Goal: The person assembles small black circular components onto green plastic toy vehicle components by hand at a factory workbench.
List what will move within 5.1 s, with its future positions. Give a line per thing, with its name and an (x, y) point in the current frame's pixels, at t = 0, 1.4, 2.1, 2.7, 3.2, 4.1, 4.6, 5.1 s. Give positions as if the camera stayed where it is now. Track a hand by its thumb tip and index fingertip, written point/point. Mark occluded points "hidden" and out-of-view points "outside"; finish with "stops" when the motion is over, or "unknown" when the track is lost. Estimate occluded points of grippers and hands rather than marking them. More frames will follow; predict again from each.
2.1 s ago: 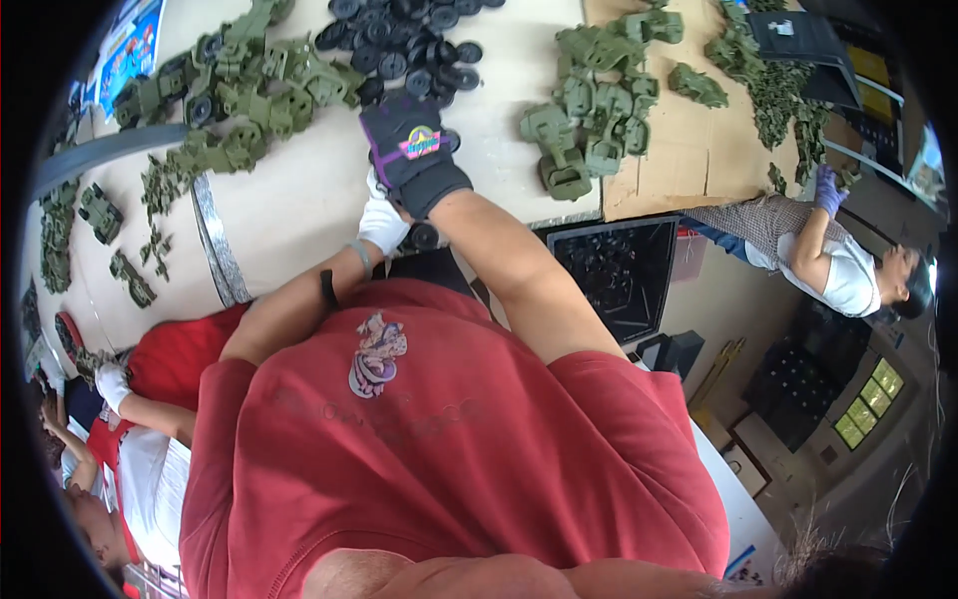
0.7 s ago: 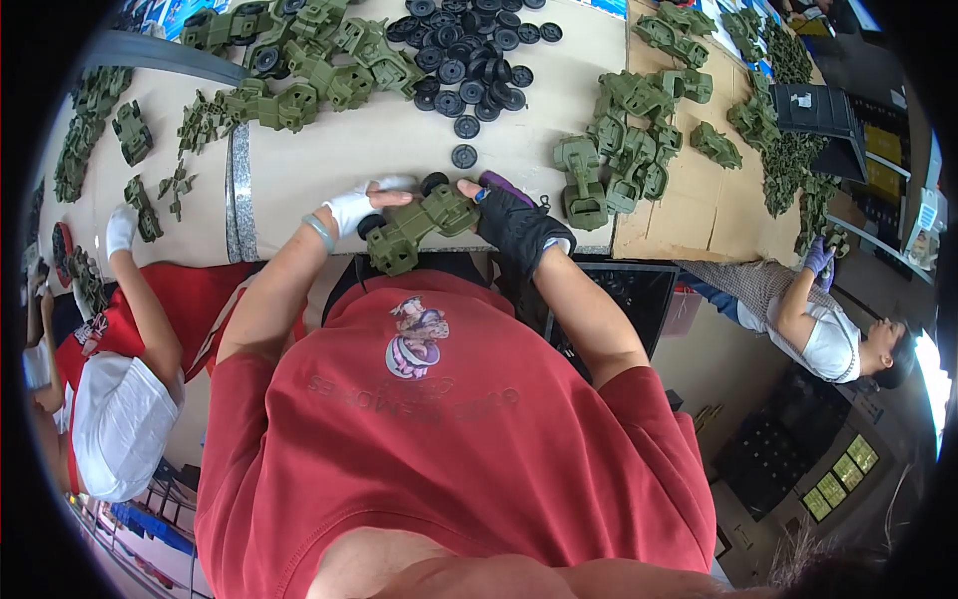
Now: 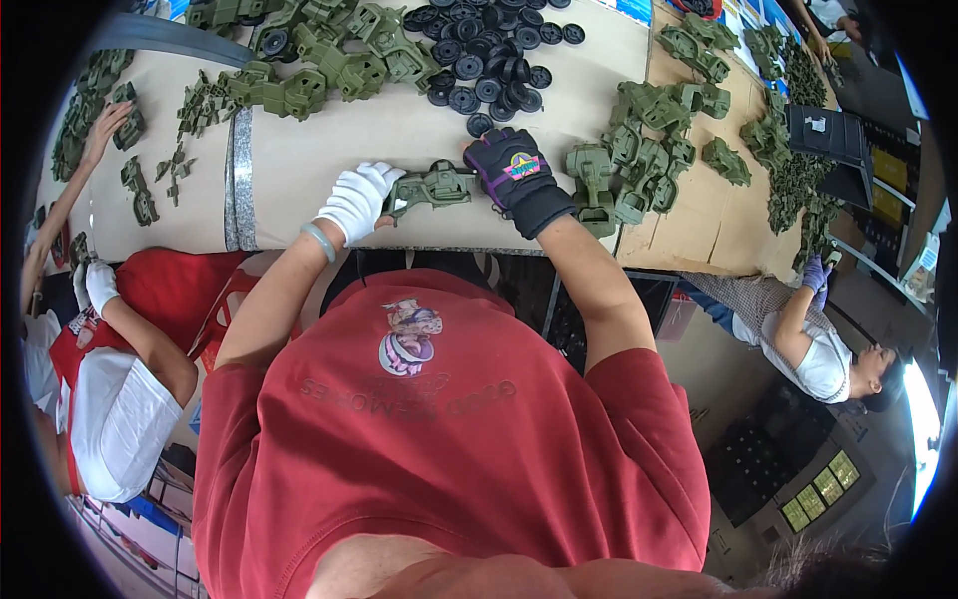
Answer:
black plastic wheel: hidden (465, 203) (455, 211) (446, 217) (452, 215) (451, 219) (455, 230) (454, 226)
left hand: (388, 222)/(399, 169) (416, 212)/(420, 178) (421, 219)/(425, 189) (395, 181)/(423, 135) (452, 188)/(391, 147) (455, 196)/(401, 146) (460, 215)/(414, 161) (458, 209)/(416, 158)
right hand: (482, 167)/(476, 153) (475, 193)/(481, 179) (462, 173)/(467, 165) (470, 158)/(478, 142) (493, 135)/(496, 126) (424, 133)/(407, 119) (408, 159)/(398, 146) (406, 123)/(415, 122)

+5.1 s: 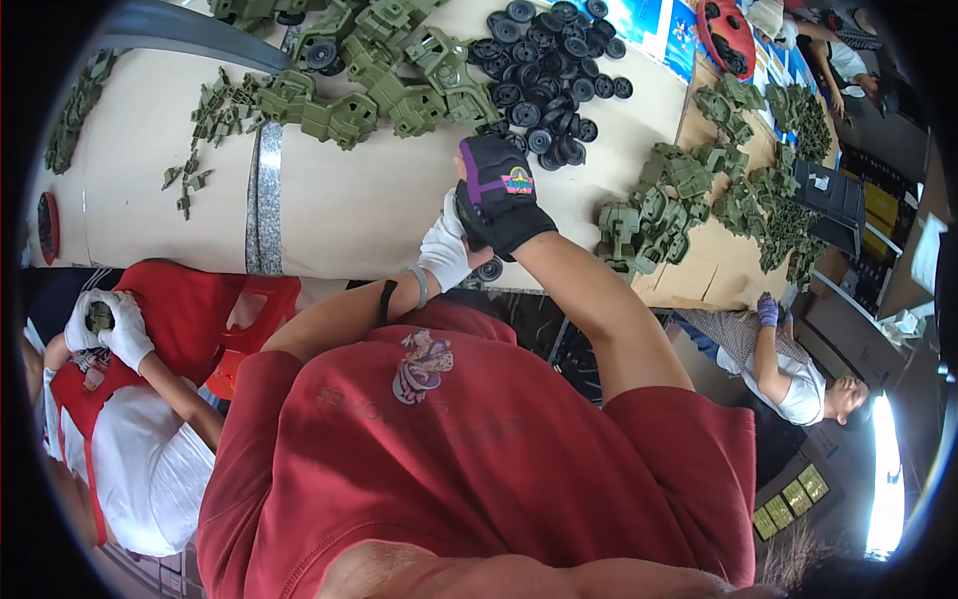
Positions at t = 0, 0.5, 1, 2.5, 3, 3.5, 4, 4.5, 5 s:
green toy vehicle body: (473, 234) outside outside stops
green toy vehicle body: (617, 237) (617, 237) (617, 237) (497, 232) (507, 227) (509, 226) (488, 244) (496, 250) (466, 220)
black plastic wheel: hidden hidden hidden (568, 150) (541, 239) (535, 235) (505, 214) (476, 193) (449, 175)
black plastic wheel: hidden hidden hidden hidden (574, 155) (574, 155) (574, 155) (574, 155) (549, 151)
left hand: (492, 251)/(453, 192) outside outside (481, 252)/(480, 189) (475, 243)/(498, 194) (482, 249)/(500, 192) (476, 255)/(494, 200) (494, 262)/(504, 217) (478, 218)/(423, 181)
right hand: (459, 167)/(468, 166) (582, 221)/(586, 210) (600, 260)/(637, 249) (561, 160)/(570, 152) (540, 253)/(548, 221) (527, 249)/(544, 222) (503, 223)/(504, 206) (505, 219)/(509, 204) (541, 163)/(560, 148)

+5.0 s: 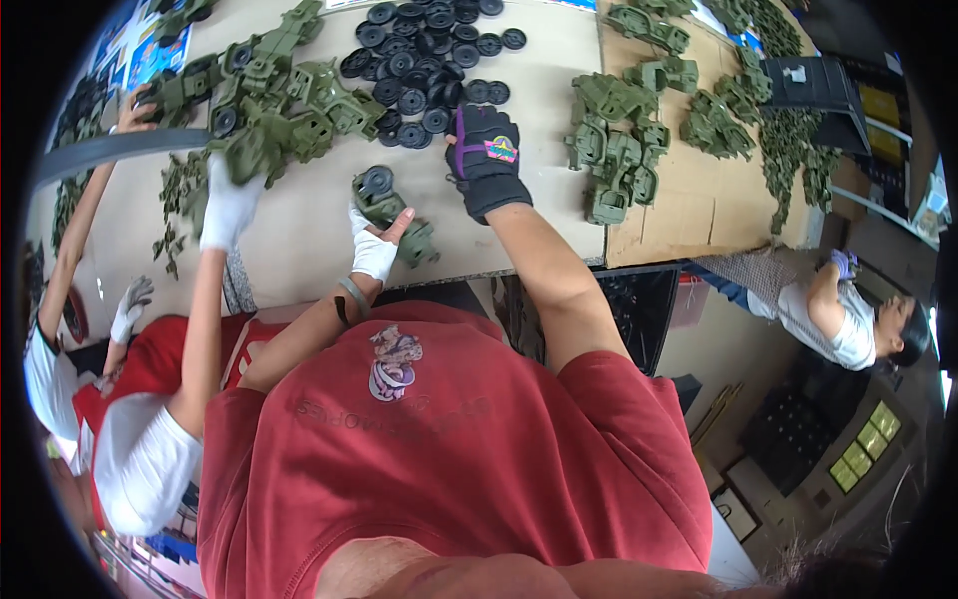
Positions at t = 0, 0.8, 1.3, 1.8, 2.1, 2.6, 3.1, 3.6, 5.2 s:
green toy vehicle body: (394, 217) (414, 229) (415, 228) (412, 232) (412, 230) (402, 231) (389, 218) (402, 222) (403, 219)
black plastic wheel: (455, 124) (435, 219) (429, 216) hidden hidden hidden hidden hidden (436, 235)
black plastic wheel: hidden (454, 132) (454, 132) (454, 132) (454, 132) (454, 132) (446, 177) (415, 200) (391, 192)
left hand: (411, 212)/(359, 194) (397, 243)/(391, 220) (401, 240)/(397, 219) (407, 243)/(399, 223) (412, 242)/(402, 225) (405, 239)/(397, 205) (389, 218)/(383, 218) (400, 221)/(394, 215) (428, 239)/(410, 224)
right hand: (453, 138)/(466, 117) (441, 233)/(422, 204) (431, 236)/(432, 205) (404, 219)/(400, 201) (406, 219)/(404, 198) (448, 145)/(451, 132) (449, 196)/(451, 164) (422, 219)/(418, 186) (462, 131)/(475, 114)

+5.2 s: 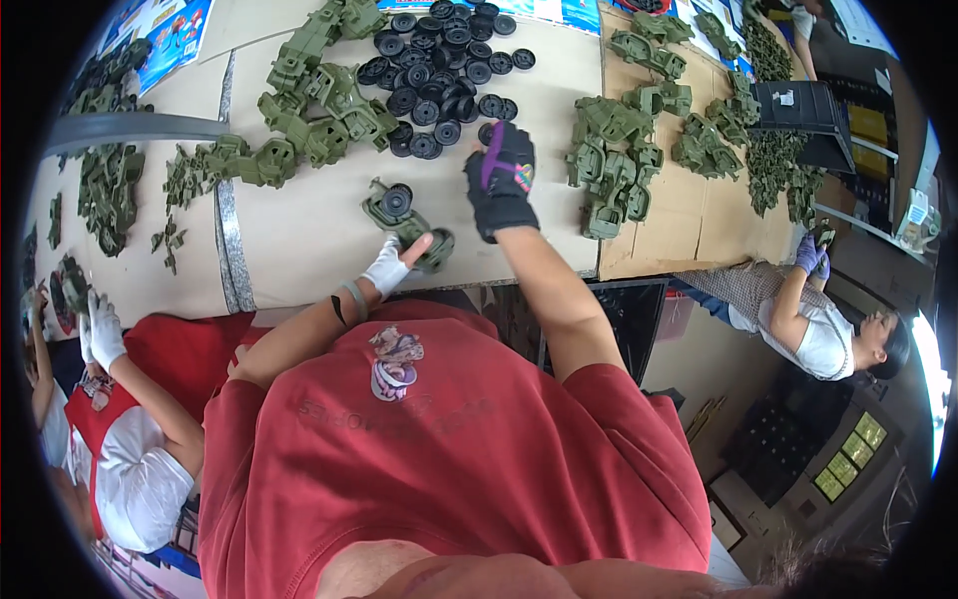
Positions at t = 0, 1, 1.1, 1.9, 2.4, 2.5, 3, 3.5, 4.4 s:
green toy vehicle body: (409, 226) (429, 232) (429, 232) (425, 231) (245, 45) (202, 44) (227, 22) stops
green toy vehicle body: hidden hidden hidden hidden (593, 158) (593, 158) (593, 158) (546, 171) (456, 202)
green toy vehicle body: hidden hidden hidden hidden (614, 117) (614, 117) (614, 117) (606, 122) (563, 129)
black plastic wheel: (489, 135) (460, 229) (459, 227) hidden hidden hidden hidden hidden hidden
left hand: (431, 247)/(411, 232) (408, 243)/(410, 198) (408, 245)/(408, 199) (419, 243)/(416, 213) (243, 45)/(253, 48) (194, 40)/(210, 40) (398, 165)/(409, 139) (466, 213)/(474, 196) (437, 235)/(444, 180)
right hand: (472, 144)/(484, 129) (465, 243)/(457, 214) (464, 242)/(457, 213) (441, 229)/(437, 212) (546, 180)/(550, 172) (554, 199)/(559, 191) (588, 193)/(618, 181) (574, 148)/(625, 114) (493, 119)/(498, 91)

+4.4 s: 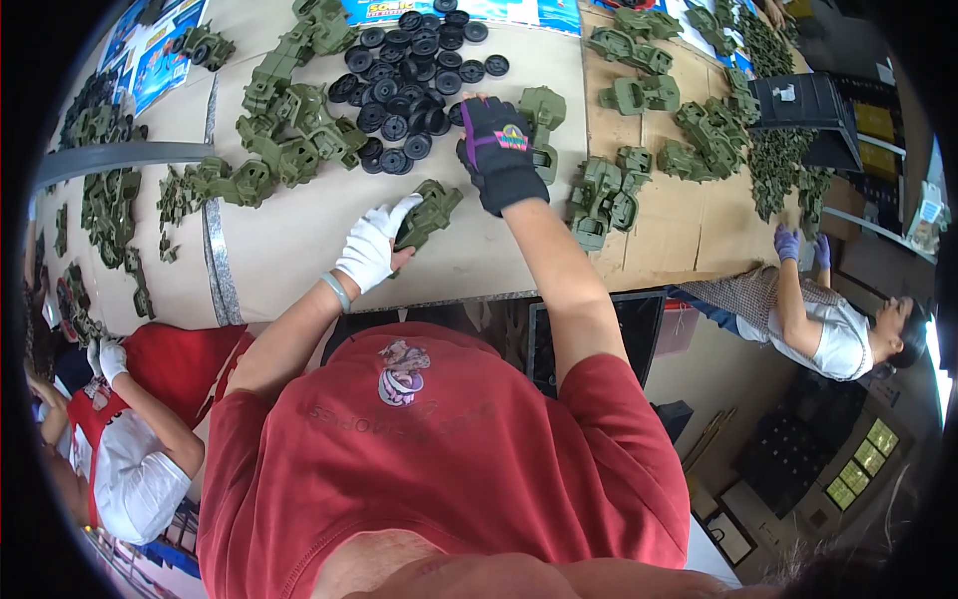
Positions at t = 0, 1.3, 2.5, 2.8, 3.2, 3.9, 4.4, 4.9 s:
green toy vehicle body: (421, 219) (413, 247) (417, 259) (413, 247) (388, 232) (398, 256) stops
black plastic wheel: (458, 114) (432, 227) hidden hidden (385, 199) hidden hidden hidden
black plastic wheel: hidden hidden hidden hidden (425, 153) (439, 229) (430, 250) hidden
left hand: (413, 251)/(417, 196) (426, 278)/(393, 207) (432, 290)/(411, 222) (426, 283)/(389, 215) (403, 263)/(358, 227) (380, 271)/(380, 235) (385, 269)/(384, 243) (389, 261)/(390, 244)
right hand: (464, 131)/(467, 101) (441, 243)/(427, 210) (391, 221)/(388, 209) (420, 172)/(426, 159) (437, 165)/(426, 150) (446, 241)/(433, 208) (438, 265)/(423, 238) (418, 232)/(414, 226)

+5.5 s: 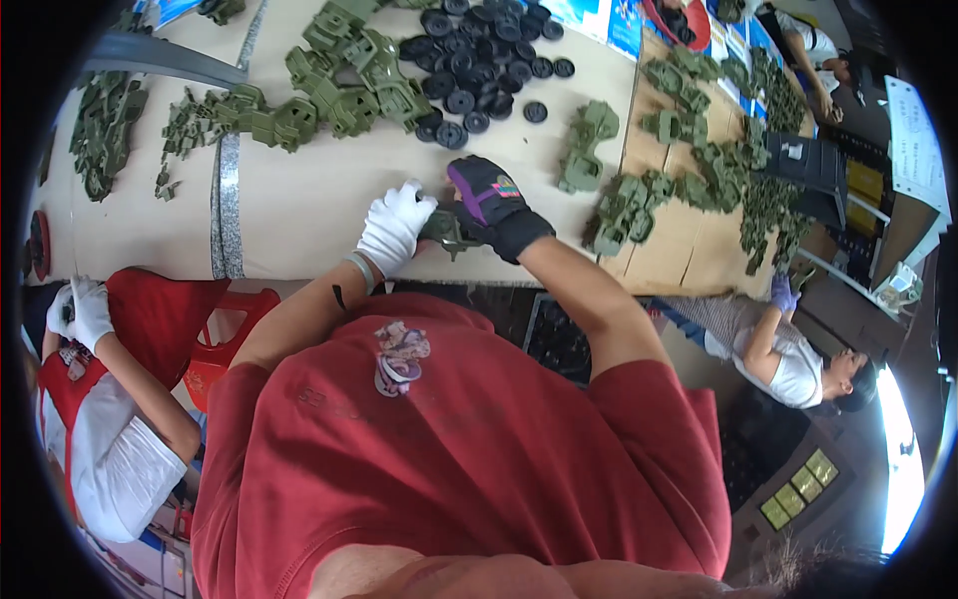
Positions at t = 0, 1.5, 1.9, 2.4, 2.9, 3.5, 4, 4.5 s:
green toy vehicle body: (442, 228) (418, 206) (420, 206) (405, 219) (406, 230) (402, 218) (421, 215) (425, 218)
black plastic wheel: hidden (452, 209) (456, 207) hidden hidden (412, 177) (397, 178) hidden
black plastic wheel: (534, 112) (534, 112) (534, 112) (534, 112) (534, 112) (536, 109) (503, 156) (458, 225)
left hand: (421, 239)/(427, 209) (412, 237)/(400, 192) (414, 238)/(403, 193) (415, 239)/(406, 197) (411, 245)/(409, 205) (420, 236)/(405, 219) (392, 227)/(407, 181) (401, 220)/(420, 184)
right hand: (456, 196)/(457, 181) (455, 226)/(448, 196) (455, 224)/(456, 191) (418, 197)/(413, 181) (409, 197)/(410, 187) (493, 126)/(512, 105) (505, 157)/(503, 148) (460, 222)/(460, 212)

